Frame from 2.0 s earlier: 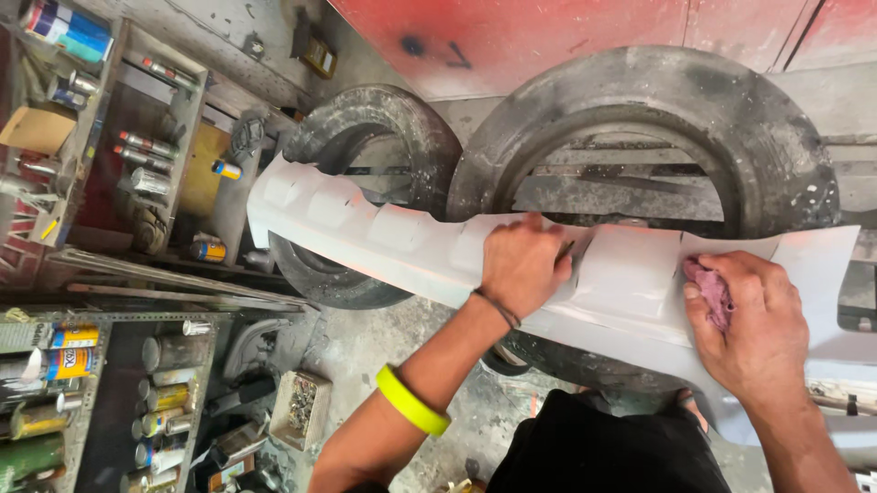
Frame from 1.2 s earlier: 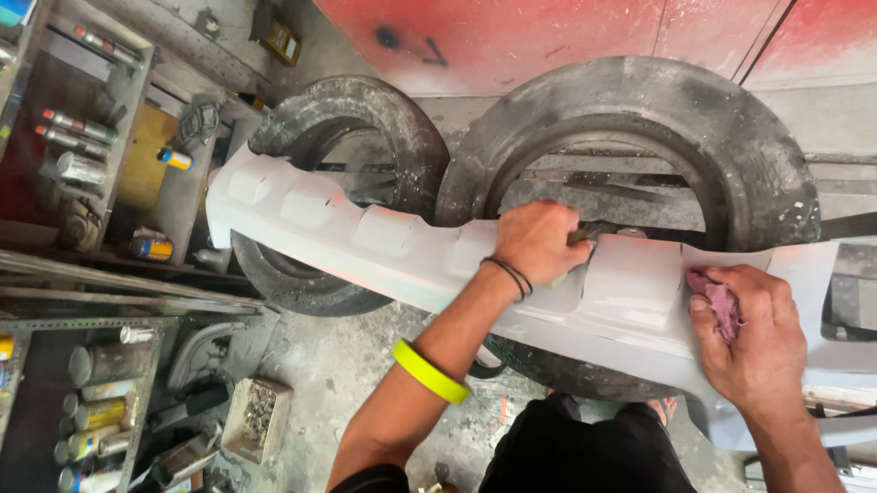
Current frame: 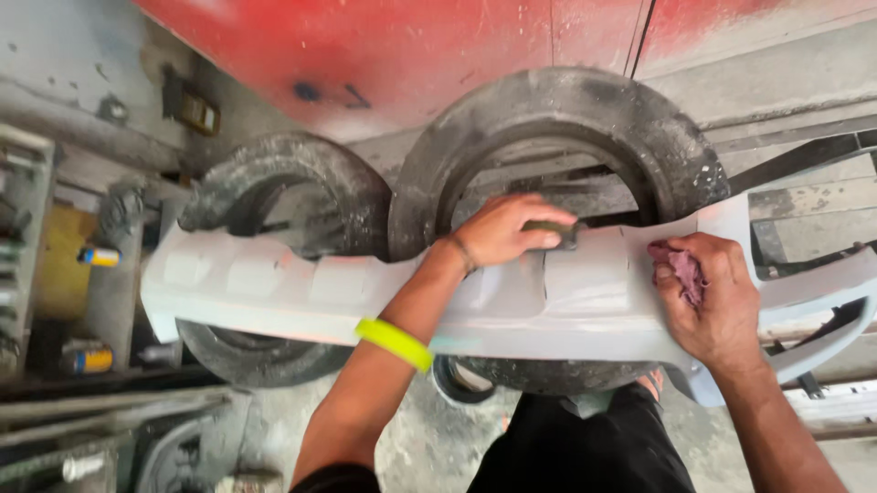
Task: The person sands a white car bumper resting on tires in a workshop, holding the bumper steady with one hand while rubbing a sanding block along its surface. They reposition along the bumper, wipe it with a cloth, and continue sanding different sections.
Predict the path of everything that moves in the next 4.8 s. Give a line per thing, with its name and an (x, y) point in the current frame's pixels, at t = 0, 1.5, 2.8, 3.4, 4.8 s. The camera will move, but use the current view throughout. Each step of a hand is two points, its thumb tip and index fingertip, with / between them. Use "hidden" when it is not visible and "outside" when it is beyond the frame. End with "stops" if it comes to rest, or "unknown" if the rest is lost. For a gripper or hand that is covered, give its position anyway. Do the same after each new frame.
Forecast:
green sanding block wrapped in sandpaper: (552, 233) (574, 232) (497, 282) (499, 289) (510, 237)
crumpled pink cloth: (680, 270) (685, 261) (698, 221) (466, 252) (658, 279)
white car bumper: (500, 299) (505, 298) (431, 313) (431, 313) (479, 307)
left hand: (570, 241)/(587, 219) (581, 255)/(581, 227) (519, 293)/(497, 271) (529, 293)/(517, 270) (513, 262)/(507, 246)
right hand: (664, 267)/(680, 242) (669, 257)/(689, 232) (647, 228)/(654, 209) (435, 269)/(467, 270) (630, 270)/(647, 258)

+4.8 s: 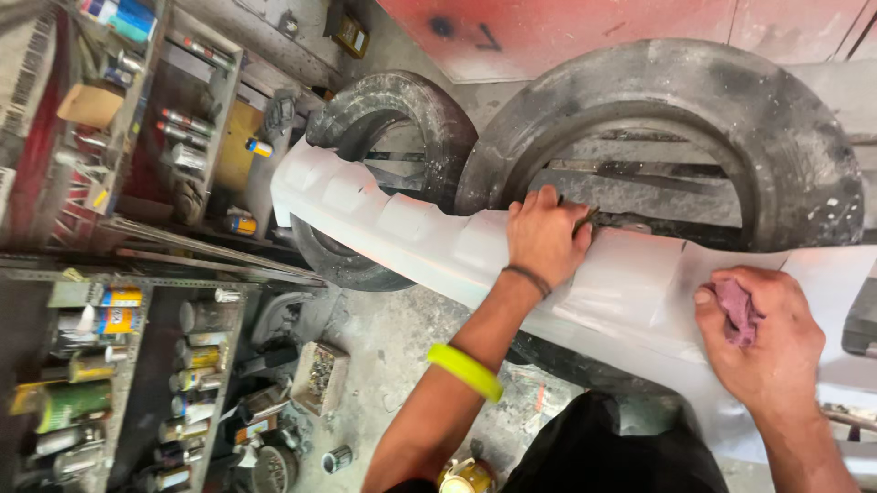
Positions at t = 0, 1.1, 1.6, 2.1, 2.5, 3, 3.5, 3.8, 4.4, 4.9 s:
green sanding block wrapped in sandpaper: (582, 219) (567, 266) (573, 387) (549, 392) (561, 381) (653, 294) (686, 246) (672, 261) (695, 239) (668, 267)
crumpled pink cloth: (734, 310) (813, 285) (637, 430) (530, 420) (437, 337) (439, 229) (442, 230) (443, 227) (445, 231) (442, 224)
white car bumper: (534, 278) (550, 250) (519, 239) (519, 239) (519, 239) (497, 271) (488, 275) (489, 270) (486, 267) (475, 261)
left hand: (577, 245)/(576, 228) (575, 293)/(572, 267) (559, 388)/(569, 338) (492, 358)/(524, 338) (441, 319)/(463, 319) (449, 241)/(441, 210) (449, 248)/(441, 214) (451, 245)/(443, 212) stops
right hand: (705, 290)/(730, 283) (770, 260)/(788, 260) (673, 367)/(626, 356) (593, 412)/(562, 360) (533, 384)/(578, 365) (642, 313)/(656, 268) (669, 289)/(680, 257) (652, 291)/(664, 249) (676, 274)/(690, 235) (655, 276)/(663, 228)

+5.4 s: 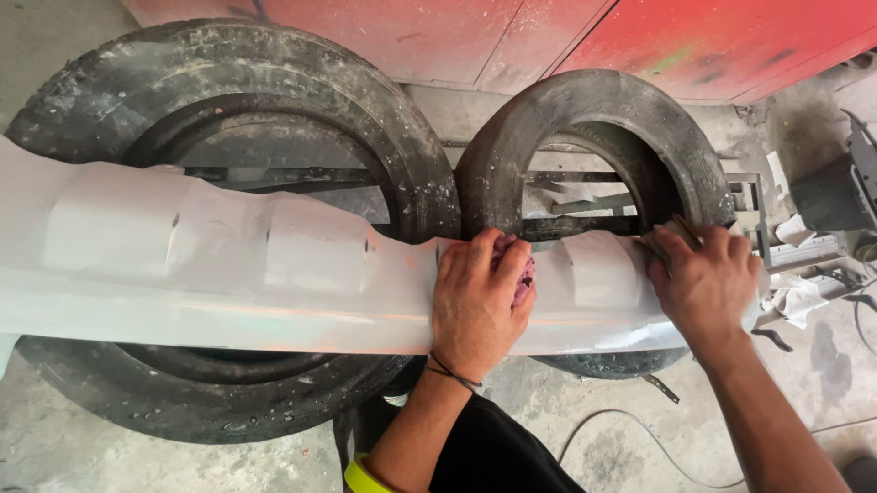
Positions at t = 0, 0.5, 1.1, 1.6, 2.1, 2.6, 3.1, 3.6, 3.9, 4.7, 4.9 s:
green sanding block wrapped in sandpaper: (670, 240) (655, 228) (598, 264) (524, 246) (454, 225) (505, 245) (487, 239) (459, 217) (452, 228) (525, 249) (478, 248)
crumpled pink cloth: (515, 270) (513, 272) (458, 254) (515, 188) (266, 241) (279, 253) (273, 248) (250, 249) (267, 262) (330, 315) (335, 311)
white car bumper: (459, 297) (461, 302) (590, 300) (590, 300) (485, 292) (493, 298) (487, 295) (477, 293) (478, 292) (482, 311) (468, 309)
left hand: (526, 283)/(525, 245) (523, 284)/(523, 246) (472, 251)/(484, 226) (520, 204)/(506, 197) (284, 231)/(260, 219) (300, 238)/(274, 222) (293, 236)/(270, 221) (274, 234)/(254, 221) (292, 252)/(276, 235) (346, 308)/(336, 283) (348, 308)/(338, 283)
right hand: (661, 274)/(666, 244) (651, 264)/(657, 236) (587, 291)/(585, 256) (502, 266)/(488, 233) (480, 260)/(458, 230) (493, 263)/(482, 227) (480, 257)/(477, 223) (470, 247)/(474, 215) (466, 257)/(471, 225) (505, 262)/(525, 238) (478, 271)/(498, 237)

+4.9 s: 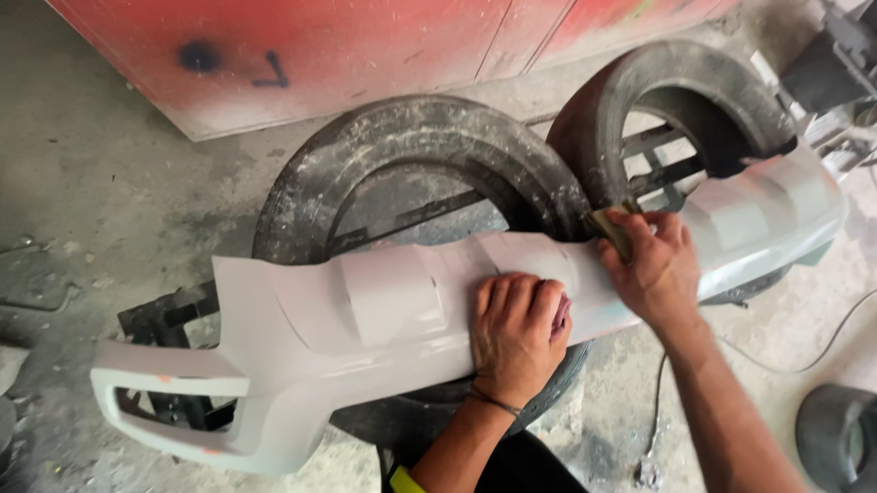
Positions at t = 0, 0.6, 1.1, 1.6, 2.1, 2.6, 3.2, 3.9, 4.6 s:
green sanding block wrapped in sandpaper: (612, 229) (615, 240) (602, 222) (604, 214) (613, 275) (591, 263) (596, 265) (541, 237) (556, 238)
crumpled pink cloth: (560, 312) (562, 312) (565, 318) (560, 318) (557, 315) (554, 320) (554, 322) (458, 316) (460, 306)
left hand: (565, 307)/(560, 290) (569, 307)/(557, 292) (569, 312)/(556, 298) (565, 310)/(554, 293) (562, 312)/(553, 294) (559, 311)/(553, 290) (563, 311)/(557, 287) (466, 303)/(460, 283) (463, 296)/(454, 279)
right hand: (618, 247)/(628, 215) (603, 255)/(599, 220) (603, 254)/(599, 225) (603, 250)/(601, 217) (603, 292)/(608, 253) (587, 276)/(593, 242) (585, 276)/(592, 241) (543, 228)/(543, 219) (549, 243)/(553, 224)

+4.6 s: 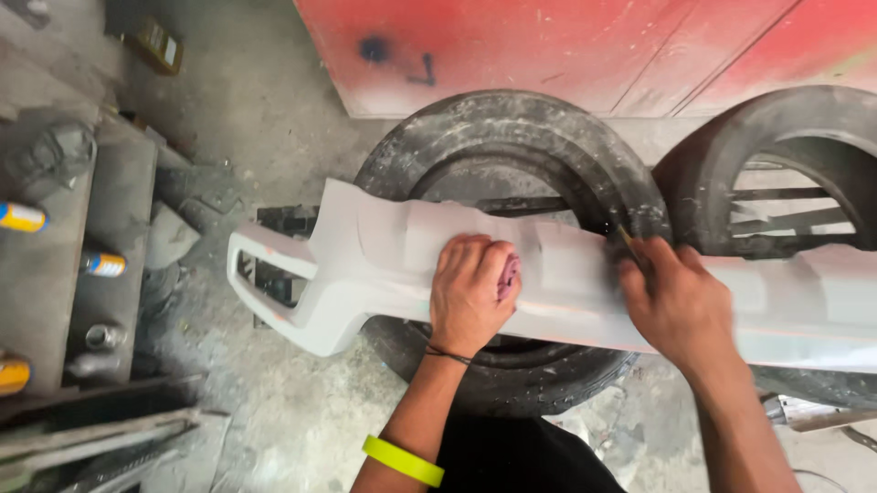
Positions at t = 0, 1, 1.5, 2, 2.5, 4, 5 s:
green sanding block wrapped in sandpaper: (629, 255) (657, 300) (644, 362) (652, 333) (656, 322) (580, 357) (560, 385)
crumpled pink cloth: (507, 277) (471, 299) (407, 274) (426, 275) (463, 277) (472, 301) (581, 378)
white car bumper: (671, 304) (655, 301) (655, 301) (678, 315) (682, 314) (689, 318) (697, 323)
left hand: (513, 271)/(508, 248) (477, 281)/(466, 260) (406, 249)/(408, 234) (449, 268)/(441, 246) (481, 280)/(473, 251) (482, 305)/(484, 279) (600, 386)/(624, 375)
right hand: (620, 256)/(632, 241) (665, 332)/(678, 294) (629, 383)/(656, 351) (622, 352)/(654, 329) (606, 340)/(644, 317) (576, 367)/(614, 346) (544, 369)/(586, 359)

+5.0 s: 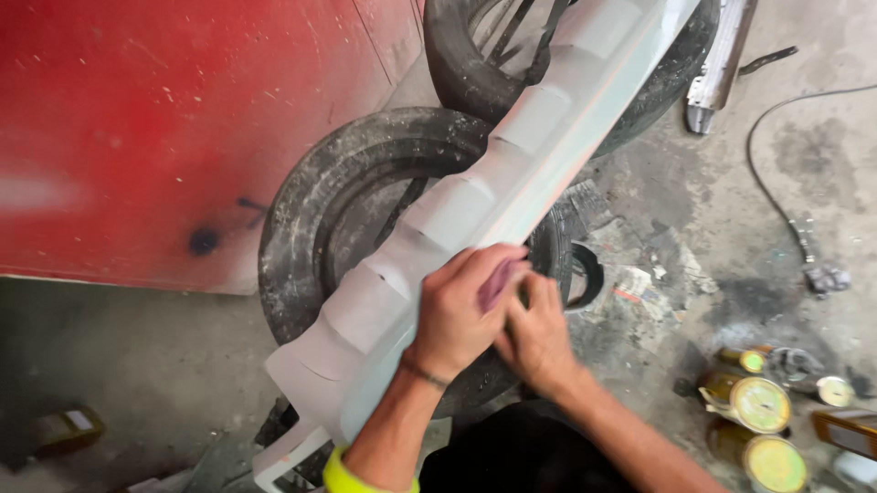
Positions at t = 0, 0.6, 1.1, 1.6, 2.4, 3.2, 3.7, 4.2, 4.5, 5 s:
green sanding block wrapped in sandpaper: (522, 290) (571, 158) (597, 129) (592, 146) (601, 149) (476, 325) (477, 327) (520, 270) (575, 198) (598, 169)
crumpled pink cloth: (499, 282) (517, 157) (435, 227) (430, 232) (440, 226) (451, 213) (454, 211) (456, 215) (450, 220) (435, 227)
white car bumper: (537, 164) (537, 164) (524, 157) (514, 172) (521, 165) (519, 170) (515, 173) (530, 160) (535, 151) (522, 157)
left hand: (514, 271)/(513, 250) (537, 150)/(520, 165) (446, 218)/(437, 208) (441, 222)/(435, 211) (448, 217)/(443, 204) (462, 207)/(454, 197) (465, 204)/(456, 195) (462, 209)/(456, 199) (456, 214)/(451, 204) (443, 221)/(441, 207)
right hand: (504, 294)/(512, 258) (557, 190)/(572, 162) (573, 165)/(598, 138) (559, 190)/(582, 156) (575, 169)/(593, 147) (473, 310)/(507, 284) (471, 313)/(504, 289) (519, 248)/(546, 231) (565, 189)/(595, 169) (591, 159)/(616, 143)

